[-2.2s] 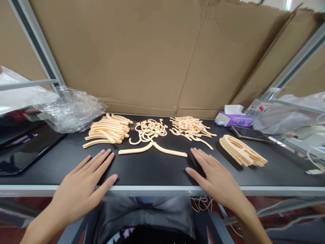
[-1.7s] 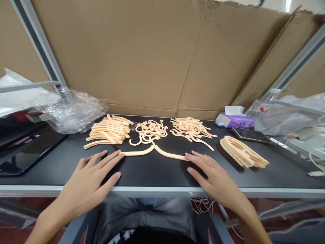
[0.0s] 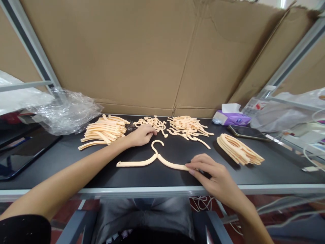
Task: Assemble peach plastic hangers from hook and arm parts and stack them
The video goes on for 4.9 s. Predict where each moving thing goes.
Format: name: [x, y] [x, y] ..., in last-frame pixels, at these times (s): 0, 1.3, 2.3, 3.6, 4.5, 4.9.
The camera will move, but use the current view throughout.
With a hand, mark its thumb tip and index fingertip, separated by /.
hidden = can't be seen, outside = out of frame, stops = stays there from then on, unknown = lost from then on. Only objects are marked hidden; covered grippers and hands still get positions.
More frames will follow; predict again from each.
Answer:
peach plastic folding hanger: [157, 155] [157, 157] [140, 148] [142, 145] [142, 149] [142, 148]
peach notched hanger end piece: [201, 142] [195, 141] [182, 149] [183, 154] [181, 159] [180, 160]
left hand: [151, 132]/[156, 136] [157, 154]/[154, 151] [169, 156]/[169, 157] [171, 156]/[171, 160] stops
right hand: [191, 169]/[186, 169] [198, 141]/[196, 144] [189, 149]/[186, 150] [183, 153]/[182, 154] [178, 156]/[182, 162] [178, 156]/[181, 164]

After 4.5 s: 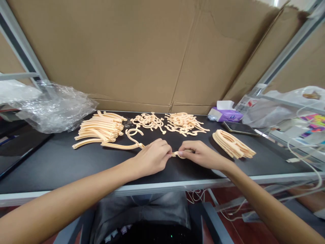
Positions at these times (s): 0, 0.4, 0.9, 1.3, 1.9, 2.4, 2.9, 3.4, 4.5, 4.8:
peach notched hanger end piece: [181, 155] [180, 156] [180, 156] [179, 157] [178, 157] [177, 157] [175, 157] [178, 154] [191, 152] [190, 152]
right hand: [178, 152]/[181, 158] [177, 152]/[180, 160] [178, 153]/[181, 160] [178, 153]/[181, 161] [177, 154]/[181, 161] [176, 154]/[179, 160] [180, 155]/[181, 160] [177, 152]/[176, 155] [182, 133]/[180, 132] [181, 132]/[179, 134]

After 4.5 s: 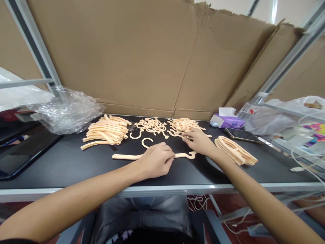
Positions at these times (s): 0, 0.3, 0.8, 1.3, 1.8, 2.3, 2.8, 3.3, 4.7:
peach notched hanger end piece: [193, 156] [192, 156] [193, 155] [193, 155] [193, 156] [195, 157] [187, 142] stops
peach notched hanger end piece: hidden hidden [188, 125] [143, 129] [112, 156] [111, 157] [112, 158] [117, 159] [118, 159]
left hand: [173, 158]/[174, 161] [173, 158]/[175, 161] [170, 143]/[167, 145] [140, 128]/[142, 132] [114, 153]/[116, 157] [114, 156]/[116, 159] [115, 158]/[115, 161] stops
right hand: [184, 137]/[182, 136] [184, 136]/[182, 139] [191, 123]/[187, 122] [148, 129]/[145, 129] [123, 157]/[123, 159] [128, 158]/[124, 157] [125, 159]/[124, 161] stops

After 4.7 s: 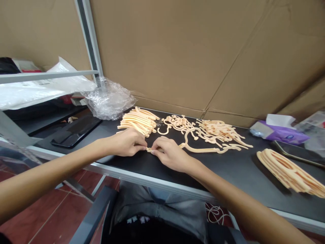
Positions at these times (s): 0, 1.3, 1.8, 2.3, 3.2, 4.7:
peach notched hanger end piece: [229, 148] [234, 153] [231, 147] [242, 154] [227, 165] [249, 175]
peach notched hanger end piece: [147, 149] [149, 148] [147, 150] [147, 147] [143, 146] [130, 143]
left hand: [145, 147]/[145, 152] [142, 150]/[141, 155] [148, 148]/[146, 154] [149, 149]/[151, 147] [148, 148]/[150, 148] [138, 182]/[140, 158]
right hand: [153, 150]/[152, 154] [154, 149]/[154, 153] [154, 150]/[155, 154] [153, 148]/[154, 153] [213, 163]/[210, 159] [224, 201]/[233, 177]

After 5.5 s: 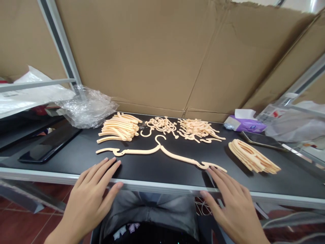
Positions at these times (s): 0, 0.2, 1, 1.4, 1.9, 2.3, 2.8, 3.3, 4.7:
peach plastic folding hanger: [160, 146] [160, 146] [159, 159] [160, 159] [159, 160] [159, 161] [156, 157] [158, 150] [164, 161]
peach notched hanger end piece: [211, 165] [211, 165] [208, 166] [205, 164] [204, 164] [205, 164] [197, 154] [183, 154] [184, 154]
peach notched hanger end piece: [110, 150] [110, 150] [111, 155] [128, 161] [131, 164] [126, 165] [124, 158] [130, 151] [144, 145]
left hand: [118, 183]/[120, 161] [122, 170]/[122, 149] [126, 167]/[123, 166] [131, 175]/[133, 167] [133, 175]/[134, 155] [131, 168]/[134, 162] [145, 174]/[147, 160] [154, 173]/[151, 154] [152, 171]/[151, 155]
right hand: [204, 188]/[208, 169] [203, 177]/[206, 160] [198, 172]/[201, 169] [199, 173]/[200, 170] [199, 173]/[201, 171] [199, 173]/[201, 171] [191, 161]/[194, 162] [184, 161]/[183, 158] [184, 161]/[182, 159]

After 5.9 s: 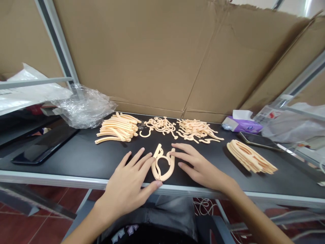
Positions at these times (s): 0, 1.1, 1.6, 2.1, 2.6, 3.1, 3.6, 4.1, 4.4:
peach plastic folding hanger: [164, 165] [160, 149] [159, 151] [159, 151] [159, 151] [164, 155] [165, 151] [177, 152] [180, 152]
peach notched hanger end piece: [171, 156] [169, 153] [164, 157] [164, 157] [164, 157] [169, 160] hidden hidden hidden
left hand: [159, 181]/[156, 159] [154, 175]/[157, 162] [144, 164]/[148, 155] [147, 164]/[148, 148] unknown
right hand: [182, 162]/[169, 155] [166, 161]/[165, 155] [179, 156]/[173, 152] [175, 164]/[176, 148] [174, 163]/[176, 148] [178, 163]/[171, 150] [158, 166]/[155, 159] [180, 164]/[180, 153] [187, 164]/[186, 153]

